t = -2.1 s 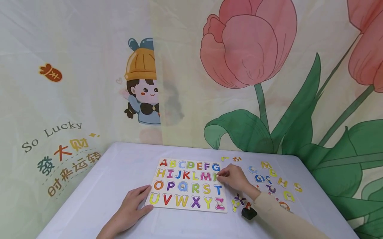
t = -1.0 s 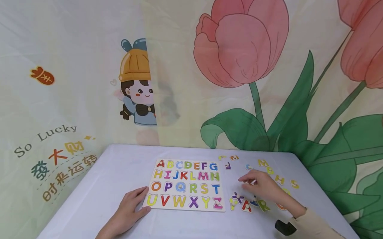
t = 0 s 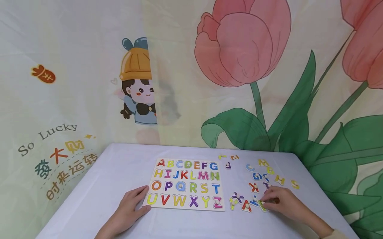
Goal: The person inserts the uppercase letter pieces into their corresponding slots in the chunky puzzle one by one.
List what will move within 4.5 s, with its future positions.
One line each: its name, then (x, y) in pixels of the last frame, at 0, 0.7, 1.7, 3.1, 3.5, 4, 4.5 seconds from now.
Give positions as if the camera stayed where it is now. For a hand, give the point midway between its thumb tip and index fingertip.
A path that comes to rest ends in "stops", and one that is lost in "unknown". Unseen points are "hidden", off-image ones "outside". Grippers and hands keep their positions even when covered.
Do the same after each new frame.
green letter R piece: (263, 206) (219, 192) (193, 188) stops
right hand: (260, 206) (217, 190) (189, 187) (217, 176) (227, 166) stops

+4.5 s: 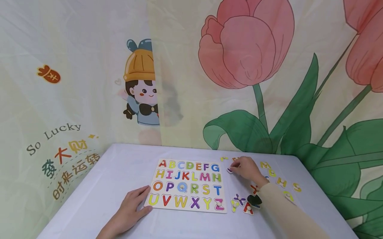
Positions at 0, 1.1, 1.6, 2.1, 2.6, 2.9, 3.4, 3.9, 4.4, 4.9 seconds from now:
purple letter F piece: (230, 170) (231, 173) (231, 172) (230, 173) (214, 168) (207, 167) stops
right hand: (229, 169) (229, 173) (229, 174) (229, 173) (213, 168) (205, 166) (204, 167) (204, 167) (223, 155) (224, 158)

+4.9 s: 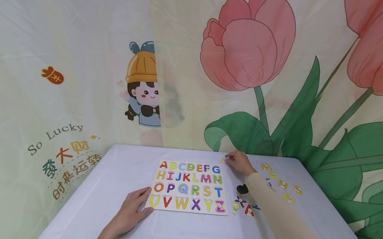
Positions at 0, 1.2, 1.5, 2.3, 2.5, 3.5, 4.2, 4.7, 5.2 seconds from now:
yellow letter L piece: (224, 160) (222, 162) (216, 163) (196, 177) stops
right hand: (225, 160) (221, 160) (213, 162) (193, 177) (192, 178) (191, 178) (222, 159) (237, 161) (236, 162)

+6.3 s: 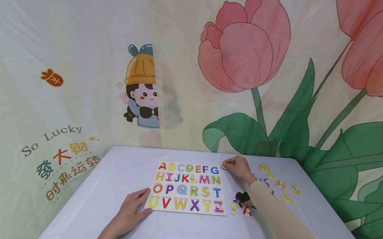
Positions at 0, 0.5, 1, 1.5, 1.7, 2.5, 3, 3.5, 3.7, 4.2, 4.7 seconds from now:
orange letter E piece: (225, 165) (207, 167) (199, 168) stops
light blue letter C piece: (251, 172) (251, 172) (251, 172) (251, 172) (251, 172) (251, 172) (251, 172) (251, 172) (251, 172) (249, 172) (224, 171)
right hand: (224, 164) (204, 167) (197, 168) (195, 169) (196, 168) (200, 166) (232, 169) (249, 171) (249, 172) (248, 172) (223, 171)

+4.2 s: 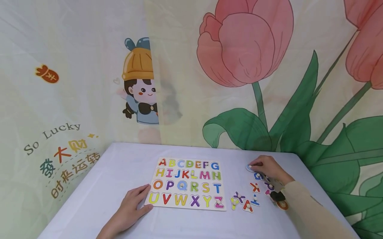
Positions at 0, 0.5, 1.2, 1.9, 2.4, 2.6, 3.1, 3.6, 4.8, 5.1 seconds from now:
light blue letter C piece: (250, 168) (225, 167) (187, 165) (181, 164) stops
right hand: (248, 168) (223, 167) (186, 166) (179, 164) (179, 163) (179, 164) (179, 164) (180, 163) (229, 199) (231, 202)

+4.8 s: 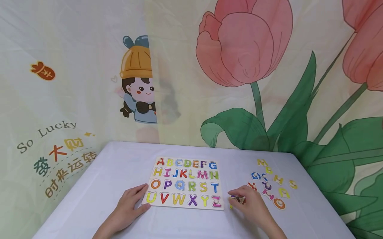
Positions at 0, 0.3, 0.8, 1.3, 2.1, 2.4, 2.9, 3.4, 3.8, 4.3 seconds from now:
yellow letter Y piece: (231, 204) (231, 202) (231, 202) (229, 202) (204, 200) stops
right hand: (227, 198) (228, 202) (230, 204) (227, 203) (202, 202) (202, 202) (202, 202) (216, 195) (236, 195) (235, 196)

